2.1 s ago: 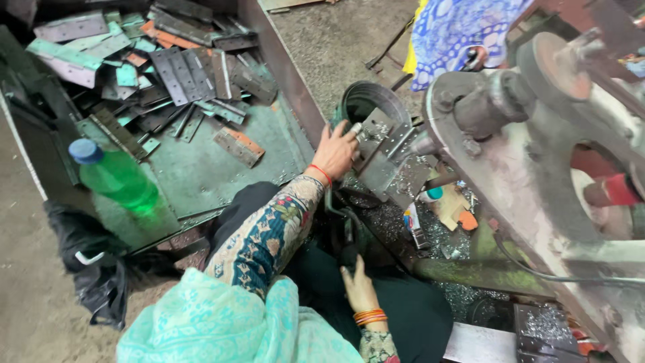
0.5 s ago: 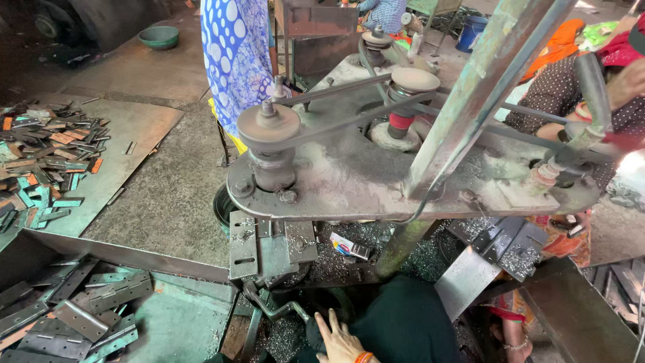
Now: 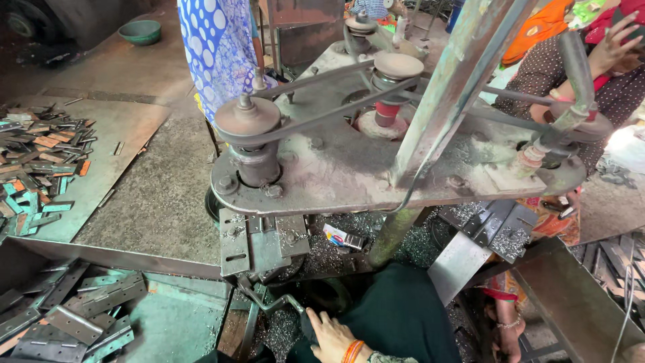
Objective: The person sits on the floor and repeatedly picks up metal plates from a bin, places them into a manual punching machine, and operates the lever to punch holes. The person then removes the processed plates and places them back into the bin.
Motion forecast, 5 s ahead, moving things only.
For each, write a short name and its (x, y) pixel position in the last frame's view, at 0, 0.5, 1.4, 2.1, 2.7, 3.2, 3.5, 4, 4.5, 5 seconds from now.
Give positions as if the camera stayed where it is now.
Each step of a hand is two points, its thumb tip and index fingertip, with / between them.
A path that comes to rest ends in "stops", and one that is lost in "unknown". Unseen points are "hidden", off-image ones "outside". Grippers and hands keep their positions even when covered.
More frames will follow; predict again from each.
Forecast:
rust-streaked steel hinge plate: hidden outside (265, 241) (263, 223) stops
right hand: (315, 351)/(311, 307) (307, 340)/(304, 300) (310, 334)/(306, 295) (308, 339)/(305, 296) (307, 345)/(311, 307) (308, 341)/(312, 303) (308, 343)/(313, 309) (307, 341)/(312, 304) stops

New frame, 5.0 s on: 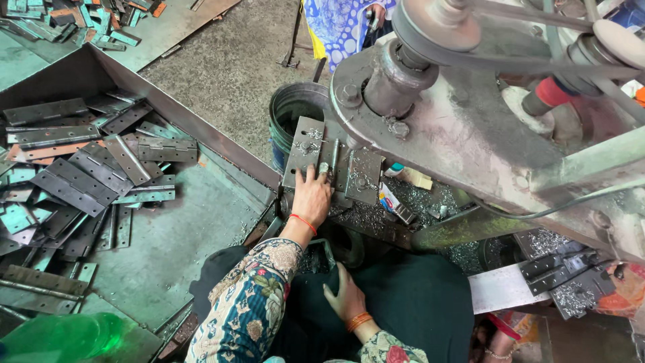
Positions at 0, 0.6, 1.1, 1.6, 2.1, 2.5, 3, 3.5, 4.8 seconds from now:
rust-streaked steel hinge plate: (334, 160) (332, 152) (336, 147) (333, 148) (332, 158) (326, 170) (319, 181) (324, 192) (336, 176)
left hand: (330, 189)/(324, 185) (326, 181)/(323, 175) (334, 184)/(328, 173) (326, 176)/(321, 164) (328, 175)/(322, 160) (325, 204)/(313, 193) (308, 207)/(308, 193) (311, 205)/(311, 190) (322, 203)/(325, 193)
right hand: (323, 284)/(340, 259) (330, 285)/(343, 258) (323, 282)/(338, 260) (321, 291)/(336, 264) (321, 294)/(337, 267) (322, 291)/(338, 263) (322, 287)/(336, 264) (334, 272)/(347, 249) (336, 289)/(354, 261)

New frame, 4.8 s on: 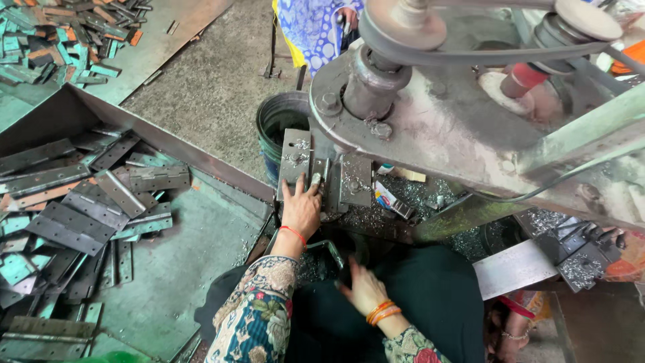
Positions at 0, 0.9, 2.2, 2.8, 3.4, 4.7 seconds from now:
rust-streaked steel hinge plate: (324, 177) (324, 167) (327, 156) (328, 140) (148, 195) (148, 195)
shiny folded hinge plate: (143, 223) (143, 223) (143, 223) (143, 223) (143, 223) (164, 232)
left hand: (315, 205)/(316, 195) (322, 188)/(316, 183) (329, 193)/(318, 185) (330, 174)/(321, 160) (203, 219)/(194, 213) (165, 241)/(141, 254)
right hand: (340, 287)/(354, 258) (334, 292)/(345, 259) (339, 288)/(349, 258) (334, 283)/(346, 256) stops

